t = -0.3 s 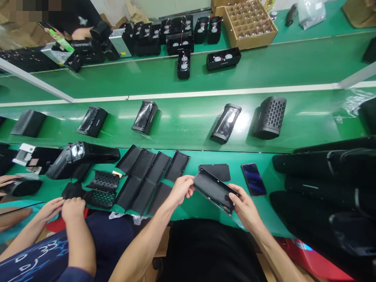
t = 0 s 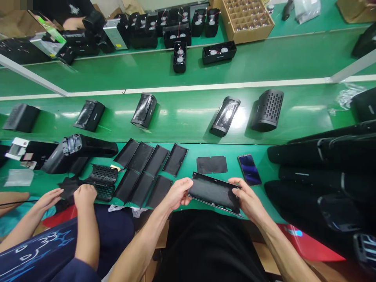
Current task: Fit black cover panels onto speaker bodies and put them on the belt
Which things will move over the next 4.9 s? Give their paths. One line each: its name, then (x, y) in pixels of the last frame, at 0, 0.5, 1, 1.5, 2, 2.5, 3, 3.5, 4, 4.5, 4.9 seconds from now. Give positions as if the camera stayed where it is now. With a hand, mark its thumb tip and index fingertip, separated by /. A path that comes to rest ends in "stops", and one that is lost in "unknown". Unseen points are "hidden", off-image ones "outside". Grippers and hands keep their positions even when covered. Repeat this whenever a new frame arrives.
left hand: (193, 181)/(189, 188) (194, 190)/(190, 195) (193, 193)/(192, 195) (192, 191)/(192, 192) (194, 192)/(193, 192) (194, 193)/(194, 193) (195, 194)/(195, 191) (195, 191)/(194, 190) (195, 189)/(194, 189) stops
right hand: (231, 189)/(230, 182) (234, 192)/(230, 188) (235, 192)/(231, 183) (233, 194)/(229, 189) (234, 192)/(230, 188) (232, 196)/(232, 185) (233, 194)/(231, 184) (232, 190)/(230, 182) (231, 185)/(228, 182) (231, 183)/(228, 181) (233, 181)/(228, 181)

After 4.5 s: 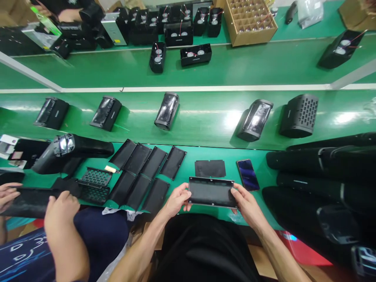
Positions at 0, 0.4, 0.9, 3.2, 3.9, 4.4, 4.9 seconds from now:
black curved cover panel: (211, 193) (212, 192) (210, 191) (182, 187) (195, 194) (200, 200) (200, 187)
black speaker body: (256, 120) (256, 120) (256, 120) hidden (206, 204) (204, 201) (208, 190)
left hand: (192, 192)/(191, 193) (191, 192)/(191, 193) (192, 191)/(191, 191) (168, 180)/(193, 181) (195, 193)/(209, 175) (199, 188)/(215, 180) (195, 182)/(198, 170)

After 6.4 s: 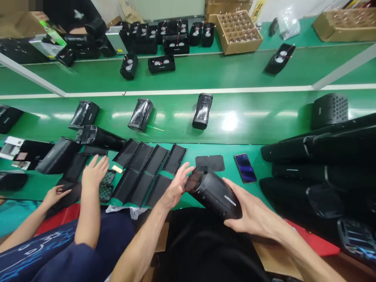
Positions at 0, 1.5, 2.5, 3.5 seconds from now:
black curved cover panel: (206, 201) (210, 206) (214, 201) (260, 116)
black speaker body: (214, 193) (211, 205) (215, 200) (257, 118)
right hand: (225, 217)/(219, 178) (227, 196)/(227, 192) (232, 197)/(229, 195) (214, 142)/(219, 148)

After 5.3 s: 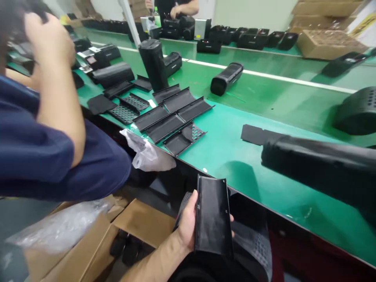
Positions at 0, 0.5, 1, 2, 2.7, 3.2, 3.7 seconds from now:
black curved cover panel: (213, 215) (212, 225) (217, 247) (223, 234) (222, 231) (221, 232) (221, 228)
left hand: (194, 190)/(229, 212) (194, 194)/(231, 215) (210, 201)/(228, 231) (206, 208)/(204, 207) (205, 214)/(204, 204) (202, 209)/(203, 203) (203, 212)/(204, 200)

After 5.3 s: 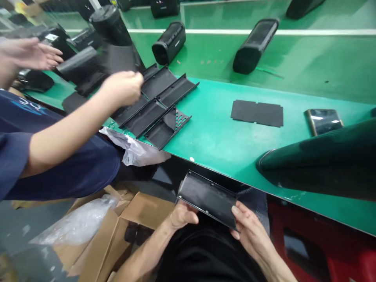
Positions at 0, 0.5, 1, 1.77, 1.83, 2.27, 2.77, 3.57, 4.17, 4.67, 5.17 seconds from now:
black curved cover panel: (209, 199) (205, 200) (206, 206) (211, 211) (211, 211) (205, 207) (207, 202) (197, 213) (168, 224) (208, 228) (197, 211)
black speaker body: (323, 162) (323, 162) (323, 162) (323, 162) (323, 162) (323, 162) (298, 197) (213, 207) (194, 216) (206, 225) (195, 215)
left hand: (195, 218)/(204, 188) (197, 214)/(210, 187) (199, 225)/(212, 196) (206, 235)/(219, 209) (206, 234)/(218, 207) (194, 222)/(208, 202) (197, 212)/(211, 178) (213, 228)/(227, 189) (184, 220)/(191, 201) (185, 201)/(187, 188) (176, 223)/(184, 190)
right hand: (231, 207)/(229, 207) (276, 214)/(282, 207) unknown

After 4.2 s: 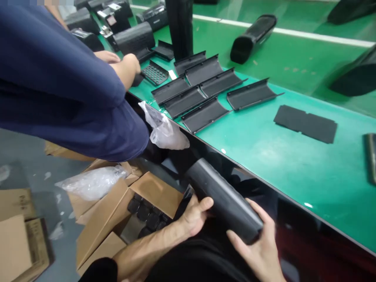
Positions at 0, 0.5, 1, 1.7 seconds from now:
black curved cover panel: (187, 202) (221, 219) (217, 200) (232, 242)
black speaker body: (224, 200) (228, 213) (223, 199) (245, 232)
left hand: (206, 202)/(210, 190) (205, 188)/(205, 178) (202, 201)/(206, 178) (206, 229)/(207, 191)
right hand: (233, 234)/(255, 207) (252, 223)/(244, 210) (246, 214)/(222, 203) (265, 260)/(261, 220)

